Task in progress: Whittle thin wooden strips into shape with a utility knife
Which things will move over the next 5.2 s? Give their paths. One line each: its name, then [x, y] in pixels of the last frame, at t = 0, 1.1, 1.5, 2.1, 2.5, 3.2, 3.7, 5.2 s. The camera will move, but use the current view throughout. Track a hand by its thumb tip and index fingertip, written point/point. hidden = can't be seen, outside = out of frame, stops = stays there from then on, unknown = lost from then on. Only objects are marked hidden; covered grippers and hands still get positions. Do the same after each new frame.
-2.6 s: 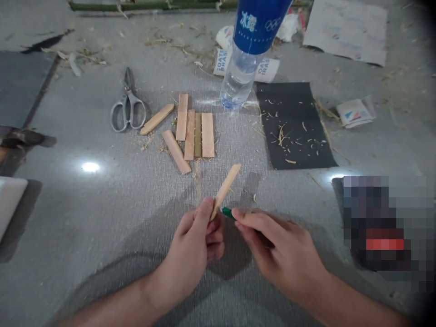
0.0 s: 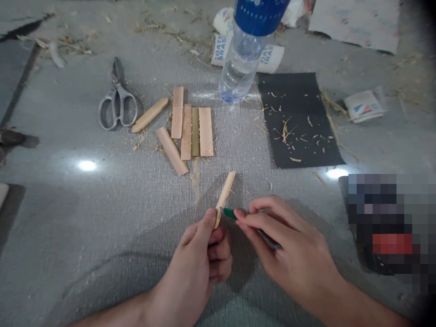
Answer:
pale wooden strip: [225, 196] [224, 201] [222, 197] [223, 202] [224, 202] [226, 208] [224, 202] [243, 225]
green utility knife: [232, 214] [235, 213] [233, 212] [244, 206] [234, 216] [241, 198] [235, 211] [273, 207]
left hand: [217, 211]/[216, 242] [214, 213]/[213, 247] [215, 210]/[210, 242] [217, 214]/[216, 247] [217, 213]/[215, 247] [227, 220]/[217, 254] [221, 213]/[213, 248] [251, 256]/[241, 278]
right hand: [246, 219]/[241, 222] [246, 219]/[240, 220] [244, 219]/[240, 221] [257, 212]/[251, 210] [248, 226]/[243, 228] [251, 207]/[246, 206] [246, 219]/[242, 222] [252, 216]/[244, 209]

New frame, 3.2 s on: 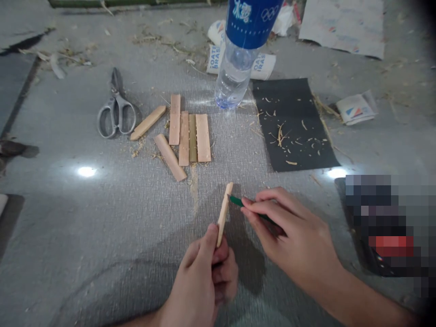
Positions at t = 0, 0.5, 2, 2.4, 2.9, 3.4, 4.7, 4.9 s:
pale wooden strip: [224, 213] [222, 207] [241, 230] [239, 235] [225, 222] [227, 222] [223, 209] [222, 204]
green utility knife: [239, 203] [233, 216] [270, 211] [267, 221] [269, 252] [243, 248] [227, 232] [222, 228]
left hand: [225, 225]/[216, 260] [219, 219]/[212, 254] [250, 261]/[241, 284] [226, 260]/[226, 267] [212, 258]/[227, 256] [208, 266]/[235, 261] [208, 239]/[219, 237] [208, 239]/[221, 235]
right hand: [248, 212]/[244, 211] [244, 223]/[241, 227] [249, 220]/[242, 214] [250, 224]/[236, 215] [267, 256]/[247, 228] [264, 261]/[247, 239] [257, 256]/[232, 238] [252, 253]/[229, 232]

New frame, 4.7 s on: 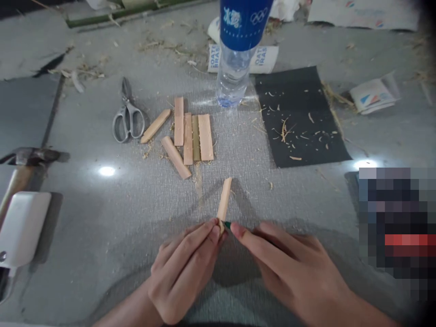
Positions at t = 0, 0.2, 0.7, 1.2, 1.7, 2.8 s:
pale wooden strip: [224, 204] [222, 200] [227, 192] [225, 190] [222, 187] [220, 187]
green utility knife: [228, 225] [224, 221] [234, 215] [230, 214] [228, 211] [227, 208]
left hand: [210, 231]/[220, 229] [211, 231]/[220, 227] [215, 221]/[218, 216] [212, 218]/[211, 227] [211, 215]/[211, 224] [215, 214]/[213, 226]
right hand: [257, 248]/[232, 230] [252, 245]/[229, 225] [243, 224]/[235, 218] [236, 221]/[229, 212] [234, 218]/[229, 213] [237, 214]/[233, 210]

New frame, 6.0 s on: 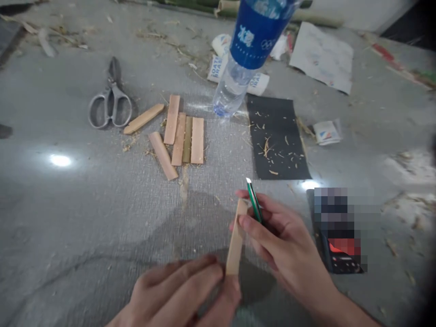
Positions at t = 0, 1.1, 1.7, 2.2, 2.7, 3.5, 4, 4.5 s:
pale wooden strip: [236, 240] [217, 212] [214, 213] [211, 209] [202, 213] [210, 216] [233, 221] [216, 202]
green utility knife: [255, 203] [255, 220] [230, 224] [228, 218] [243, 210] [220, 235] [261, 209] [218, 234]
right hand: [241, 216]/[235, 196] [255, 211]/[237, 216] [228, 234]/[223, 233] [229, 225]/[221, 224] [240, 219]/[233, 216] [220, 245]/[218, 245] [238, 214]/[246, 234] [219, 243]/[215, 240]

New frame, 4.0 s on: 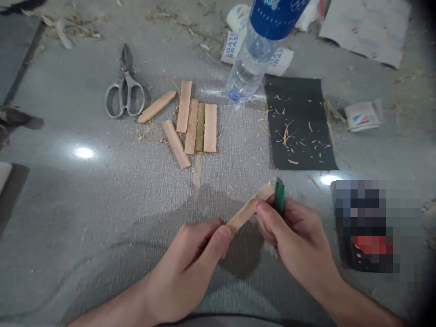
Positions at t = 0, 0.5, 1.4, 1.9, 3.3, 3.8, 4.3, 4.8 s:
pale wooden strip: [248, 210] [231, 190] [229, 194] [227, 192] [227, 198] [222, 198] [230, 211] [224, 203]
green utility knife: [279, 199] [232, 222] [234, 211] [256, 211] [234, 225] [228, 221] [242, 217] [228, 225]
left hand: [227, 231]/[217, 261] [216, 204]/[208, 238] [218, 215]/[208, 252] [211, 212]/[208, 253] [212, 217]/[207, 256] [212, 214]/[204, 252] [219, 228]/[210, 270] [214, 223]/[202, 262]
right hand: [254, 203]/[261, 223] [233, 231]/[228, 228] [240, 215]/[239, 219] [252, 218]/[248, 221] [234, 233]/[235, 240] [230, 233]/[232, 242] [239, 225]/[241, 231] [231, 232]/[233, 240]

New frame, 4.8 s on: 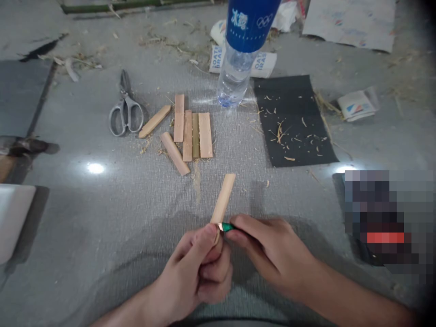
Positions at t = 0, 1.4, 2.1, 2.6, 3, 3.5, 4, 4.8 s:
pale wooden strip: [222, 205] [223, 202] [221, 194] [223, 198] [220, 195] [222, 200] stops
green utility knife: [229, 227] [240, 205] [225, 208] [228, 206] [224, 209] [228, 208] [237, 189] [228, 212]
left hand: [213, 225]/[205, 264] [215, 205]/[215, 230] [214, 202]/[214, 229] [214, 205]/[214, 233] [212, 204]/[212, 230] [213, 207]/[212, 235] stops
right hand: [231, 233]/[235, 241] [246, 214]/[236, 207] [237, 219]/[228, 216] [240, 215]/[234, 212] [234, 219]/[229, 218] [240, 217]/[234, 216] [244, 207]/[236, 204] [240, 225]/[232, 223]

